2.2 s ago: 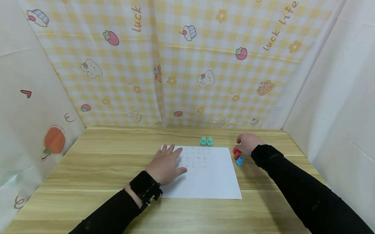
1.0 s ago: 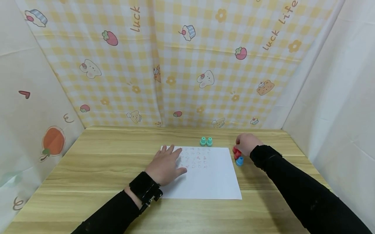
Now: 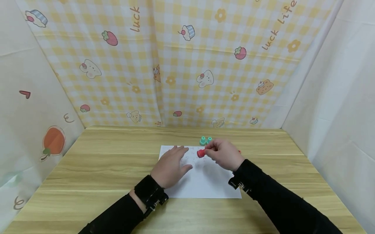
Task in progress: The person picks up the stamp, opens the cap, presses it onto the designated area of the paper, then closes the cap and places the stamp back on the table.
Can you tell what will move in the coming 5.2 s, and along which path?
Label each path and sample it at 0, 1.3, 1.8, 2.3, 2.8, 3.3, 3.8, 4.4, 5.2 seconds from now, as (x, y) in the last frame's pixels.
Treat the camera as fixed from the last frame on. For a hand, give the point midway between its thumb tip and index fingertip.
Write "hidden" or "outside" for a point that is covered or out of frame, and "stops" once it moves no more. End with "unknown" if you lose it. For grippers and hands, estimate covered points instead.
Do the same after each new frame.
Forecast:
small red stamp: (202, 153) (193, 158) (193, 158) (192, 158) (192, 158) (193, 159) (194, 156) (204, 149) (212, 145)
red stamp cap: (199, 154) (190, 158) (190, 158) (190, 158) (189, 158) (189, 160) (189, 157) (187, 156) (186, 156)
right hand: (203, 153) (192, 159) (190, 161) (188, 160) (188, 160) (188, 160) (192, 156) (202, 149) (210, 143)

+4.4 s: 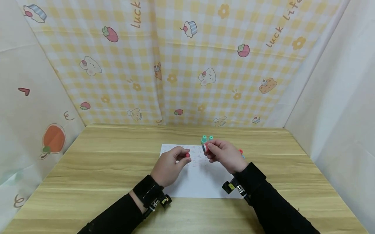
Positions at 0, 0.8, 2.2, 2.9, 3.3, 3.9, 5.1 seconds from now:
small red stamp: (206, 148) (213, 145) (211, 152) (210, 154) (210, 155) (210, 156) hidden
right hand: (204, 148) (211, 143) (208, 150) (209, 151) (209, 152) (209, 152) (207, 154)

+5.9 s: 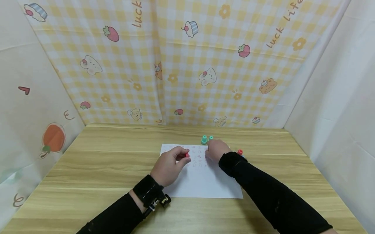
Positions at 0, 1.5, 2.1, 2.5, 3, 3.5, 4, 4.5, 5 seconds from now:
small red stamp: hidden (214, 143) (197, 155) (195, 158) stops
right hand: (207, 154) (213, 141) (197, 156) (194, 158) (194, 159) stops

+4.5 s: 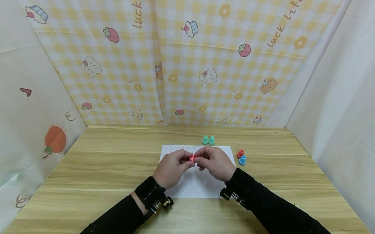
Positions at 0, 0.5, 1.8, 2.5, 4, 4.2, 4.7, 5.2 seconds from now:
small red stamp: (194, 159) (194, 159) (194, 159) (195, 159) (221, 135) (220, 137) (219, 139) (219, 141)
red stamp cap: (191, 159) (191, 159) (191, 159) (192, 159) (220, 138) (220, 140) (218, 142) (218, 143)
right hand: (193, 160) (193, 160) (192, 160) (193, 160) (219, 134) (219, 135) (218, 136) (217, 138)

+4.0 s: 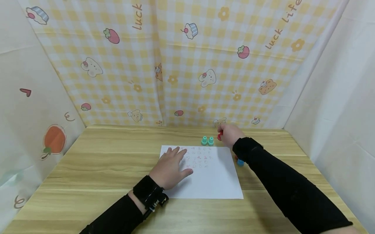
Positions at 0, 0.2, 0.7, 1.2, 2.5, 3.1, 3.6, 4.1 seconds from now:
right hand: (218, 134) (218, 135) (217, 137) (216, 139) (216, 138) (215, 138) (218, 136) (236, 143)

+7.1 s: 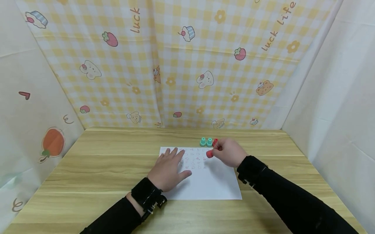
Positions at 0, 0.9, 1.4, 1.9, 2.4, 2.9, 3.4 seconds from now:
small red stamp: (210, 153) (197, 160) (193, 163) (192, 162) stops
right hand: (213, 155) (199, 161) (194, 163) (193, 163) (190, 164) stops

